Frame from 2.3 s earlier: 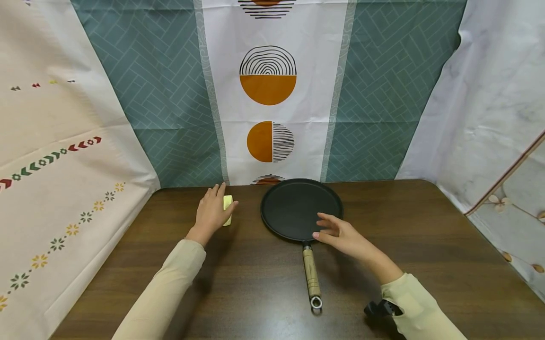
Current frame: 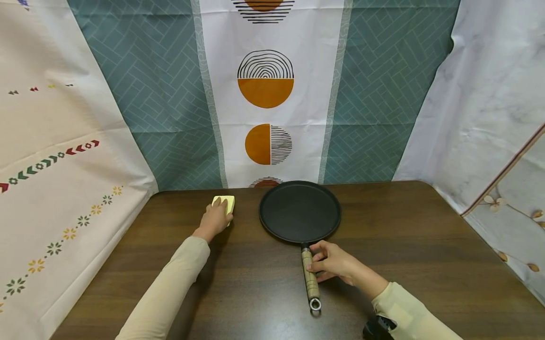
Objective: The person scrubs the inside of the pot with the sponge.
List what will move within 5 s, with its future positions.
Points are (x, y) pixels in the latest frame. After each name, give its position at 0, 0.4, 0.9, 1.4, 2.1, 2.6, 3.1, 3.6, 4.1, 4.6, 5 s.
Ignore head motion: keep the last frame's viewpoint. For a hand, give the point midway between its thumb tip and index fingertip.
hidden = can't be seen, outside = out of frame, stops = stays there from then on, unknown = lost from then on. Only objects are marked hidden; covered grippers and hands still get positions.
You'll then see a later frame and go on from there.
yellow sponge: (223, 207) (234, 203) (247, 199) (265, 196) (279, 204) (288, 209) (294, 212) (299, 217) (304, 220) (313, 223) (320, 222)
left hand: (225, 207) (235, 203) (249, 200) (266, 198) unknown

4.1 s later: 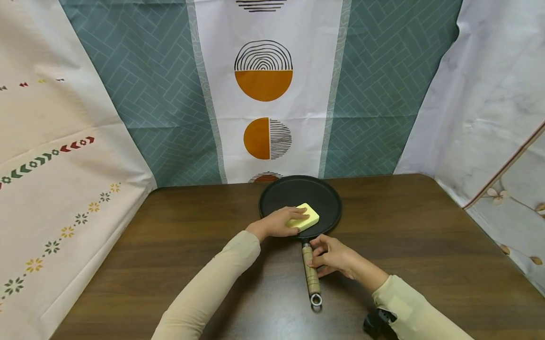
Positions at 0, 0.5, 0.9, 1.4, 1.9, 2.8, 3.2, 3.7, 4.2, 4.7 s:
yellow sponge: (304, 217) (313, 220) (320, 219) (326, 212) (328, 205) (324, 198) (323, 195) (320, 193) (309, 189) (301, 187)
left hand: (302, 224) (311, 226) (318, 226) (326, 218) (329, 210) unknown

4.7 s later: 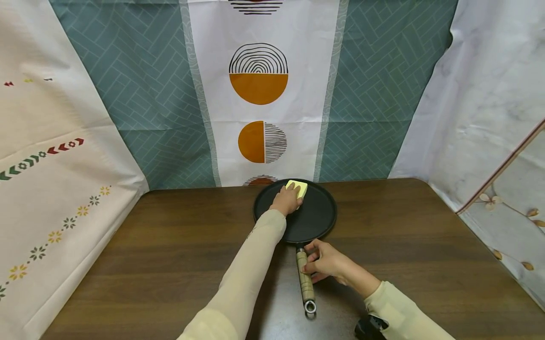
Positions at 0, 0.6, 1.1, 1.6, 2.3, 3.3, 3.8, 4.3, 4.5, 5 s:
yellow sponge: (295, 191) (288, 190) (283, 191) (281, 194) (281, 198) (287, 209) (298, 215) (308, 219) (310, 219) (315, 217)
left hand: (299, 192) (290, 192) (285, 192) (282, 197) (282, 202) (288, 213) (299, 222) (308, 227) unknown

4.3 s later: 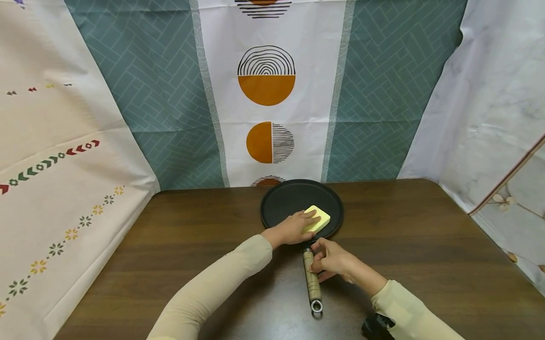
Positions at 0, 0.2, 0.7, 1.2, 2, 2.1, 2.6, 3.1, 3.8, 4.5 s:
yellow sponge: (315, 219) (317, 218) (323, 217) (328, 215) (329, 207) (329, 206) (327, 202) (321, 200) (294, 197) (286, 203)

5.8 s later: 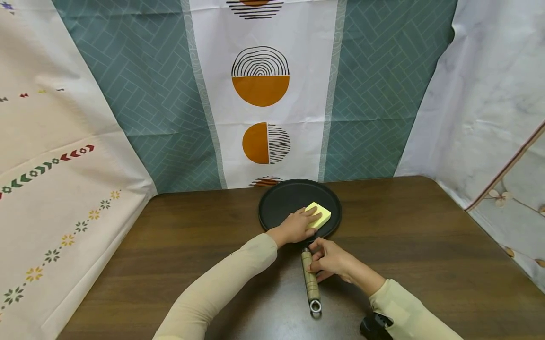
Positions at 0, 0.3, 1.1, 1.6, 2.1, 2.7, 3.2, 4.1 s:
yellow sponge: (316, 215) (319, 218) (313, 224) (290, 213) (285, 201) (258, 191) (234, 198) (220, 206)
left hand: (317, 222) (319, 226) (310, 230) (289, 218) (284, 204) (260, 193) (235, 197) (223, 205)

